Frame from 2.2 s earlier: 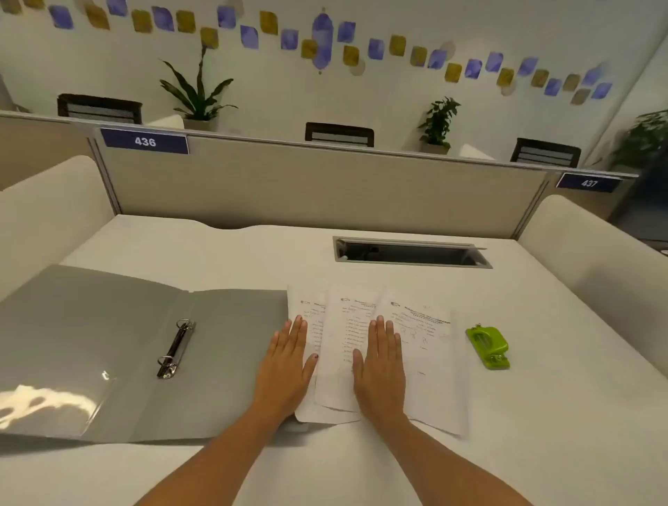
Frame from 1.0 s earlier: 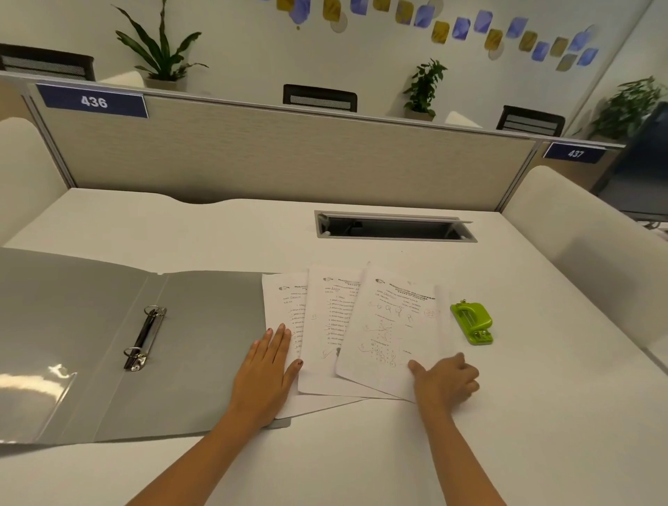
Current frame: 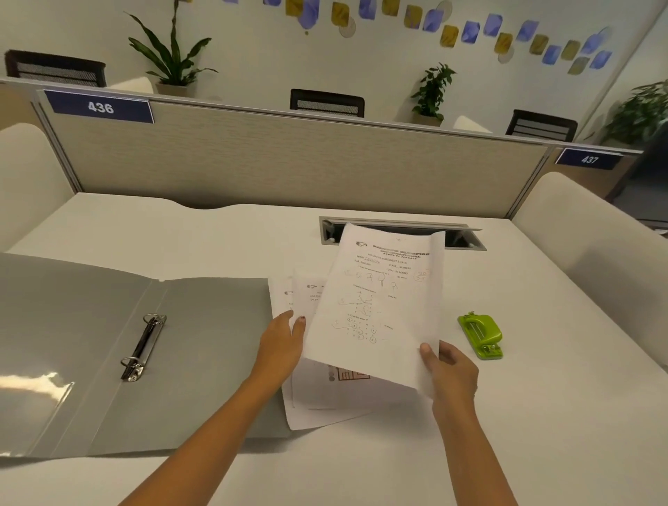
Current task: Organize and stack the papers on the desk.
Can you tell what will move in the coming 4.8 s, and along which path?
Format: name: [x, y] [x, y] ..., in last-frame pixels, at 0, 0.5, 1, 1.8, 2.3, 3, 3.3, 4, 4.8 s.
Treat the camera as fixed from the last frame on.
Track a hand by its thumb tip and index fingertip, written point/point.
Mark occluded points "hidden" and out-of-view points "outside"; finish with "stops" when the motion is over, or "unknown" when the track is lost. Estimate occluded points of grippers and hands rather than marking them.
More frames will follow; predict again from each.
worksheet with handwritten numbers: [378, 305] [326, 312] [290, 320] [304, 307] [291, 314] [267, 332] [272, 346] hidden hidden
worksheet with orange house: [334, 386] [334, 386] [366, 322] [358, 251] [342, 355] hidden hidden hidden hidden
worksheet with blue house: [303, 415] [339, 391] [339, 391] [339, 391] [339, 391] [355, 341] [369, 287] [281, 336] [309, 299]
left hand: [301, 315]/[293, 309] [293, 305]/[296, 298] [259, 317]/[261, 311] [267, 306]/[272, 305] [259, 308]/[259, 303] [246, 315]/[239, 310] [245, 327]/[240, 325] [223, 323]/[243, 330] [262, 309]/[269, 296]
right hand: [423, 344]/[428, 341] [387, 325]/[388, 322] [403, 348]/[421, 342] [409, 316]/[408, 314] [368, 321]/[365, 320] [401, 347]/[411, 342] [431, 305]/[431, 308] [349, 340]/[347, 329] [374, 306]/[359, 312]

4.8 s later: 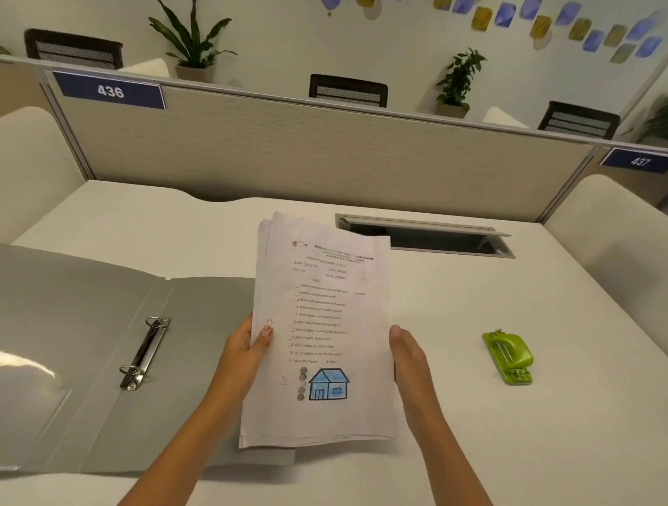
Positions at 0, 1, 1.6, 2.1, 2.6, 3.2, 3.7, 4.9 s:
worksheet with blue house: [324, 334] [424, 317] [418, 312] [379, 286] [391, 288] [417, 324] [422, 343] [432, 302]
left hand: [270, 324]/[278, 309] [350, 289]/[353, 273] [342, 296]/[348, 283] [311, 277]/[315, 266] [313, 284]/[315, 270] [313, 273]/[317, 272] [326, 286]/[335, 291] [365, 249]/[361, 245]
right hand: [393, 325]/[376, 330] [479, 325]/[481, 312] [465, 328]/[460, 320] [452, 350]/[453, 336] [439, 349]/[449, 332] [481, 342]/[491, 333] [492, 352]/[513, 341] [459, 320]/[515, 284]

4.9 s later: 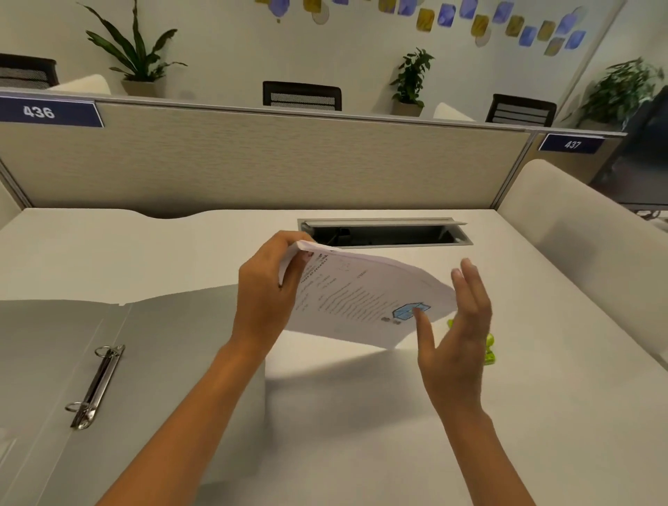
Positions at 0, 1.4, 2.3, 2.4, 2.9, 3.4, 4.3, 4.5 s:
worksheet with blue house: [360, 297] [373, 310] [371, 302] [368, 299] [367, 298] [368, 301] [356, 294] [353, 293]
left hand: [312, 251]/[309, 248] [304, 284]/[311, 271] [303, 285]/[314, 281] [304, 291]/[312, 287] [306, 299]/[314, 290] [300, 289]/[310, 293] [291, 282]/[304, 281] [288, 281]/[300, 279]
right hand: [413, 310]/[458, 269] [435, 309]/[438, 304] [424, 311]/[420, 299] [419, 319]/[415, 301] [412, 326]/[404, 315] [421, 317]/[413, 311] [426, 317]/[427, 311] [422, 332]/[423, 323]

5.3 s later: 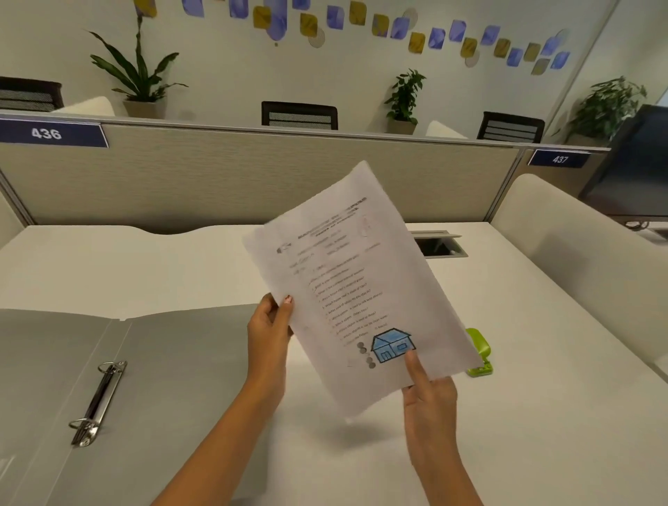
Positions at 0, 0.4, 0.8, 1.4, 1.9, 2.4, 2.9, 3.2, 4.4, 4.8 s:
worksheet with blue house: [357, 290] [372, 320] [368, 348] [369, 338] [346, 306] [368, 308] [373, 320] [371, 318] [368, 316] [356, 320]
left hand: [290, 297]/[294, 285] [278, 284]/[279, 277] [287, 318]/[290, 317] [283, 308]/[284, 310] [325, 266]/[326, 259] [310, 287]/[303, 267] [313, 310]/[319, 301] [316, 318]/[317, 304] [314, 340]/[314, 322] [305, 333]/[310, 331]
right hand: [408, 350]/[419, 332] [450, 334]/[457, 328] [432, 363]/[457, 345] [441, 352]/[479, 334] [404, 319]/[444, 278] [410, 324]/[411, 321] [413, 336]/[413, 323] [400, 342]/[402, 333] [390, 356]/[395, 348] [405, 359]/[404, 350]

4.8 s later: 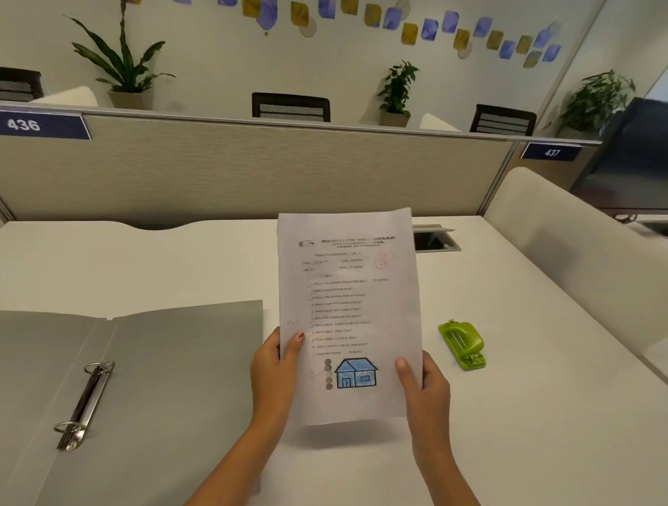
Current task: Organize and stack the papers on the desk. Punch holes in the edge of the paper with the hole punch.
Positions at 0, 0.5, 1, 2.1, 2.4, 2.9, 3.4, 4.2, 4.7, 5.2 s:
worksheet with blue house: [350, 316] [341, 321] [352, 333] [362, 348] [366, 347] [385, 363] [403, 363] [412, 367] [414, 366] [420, 368]
left hand: [298, 331]/[303, 328] [313, 352]/[314, 344] [251, 297]/[220, 283] [337, 310]/[340, 307] [340, 319]/[338, 315] [353, 341]/[350, 339] [373, 342]/[369, 338] [381, 348]/[377, 344] [383, 347]/[379, 344] [385, 348]/[383, 346]
right hand: [400, 355]/[399, 346] [384, 366]/[392, 358] [411, 347]/[414, 334] [420, 351]/[422, 343] [412, 351]/[403, 341] [435, 354]/[433, 344] [486, 328]/[484, 328] [471, 336]/[469, 336] [474, 342]/[470, 343] [473, 345]/[471, 340]

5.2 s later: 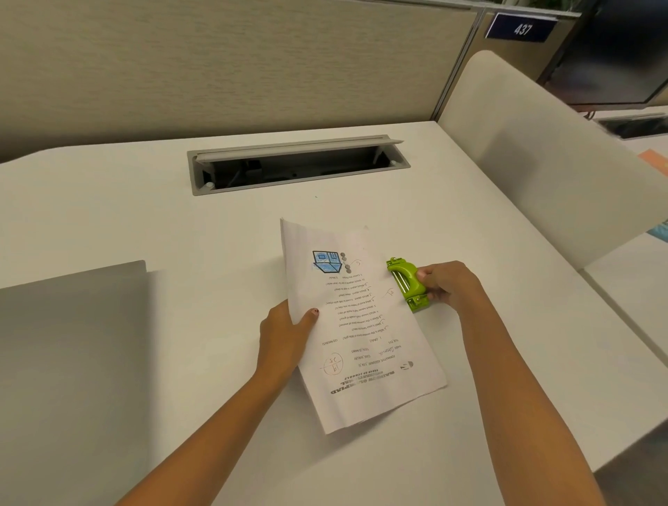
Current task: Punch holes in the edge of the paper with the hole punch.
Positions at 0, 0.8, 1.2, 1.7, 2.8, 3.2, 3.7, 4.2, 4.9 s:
worksheet with blue house: [355, 323] [360, 320] [361, 310] [363, 313] [366, 302] [364, 304] [358, 303] [355, 304] [351, 312]
left hand: [313, 306]/[312, 303] [317, 300]/[318, 302] [323, 290]/[325, 292] [321, 288]/[325, 280] [323, 281]/[327, 274] [325, 288]/[325, 286] [318, 292]/[315, 290] [315, 293]/[312, 292] [311, 298]/[309, 295]

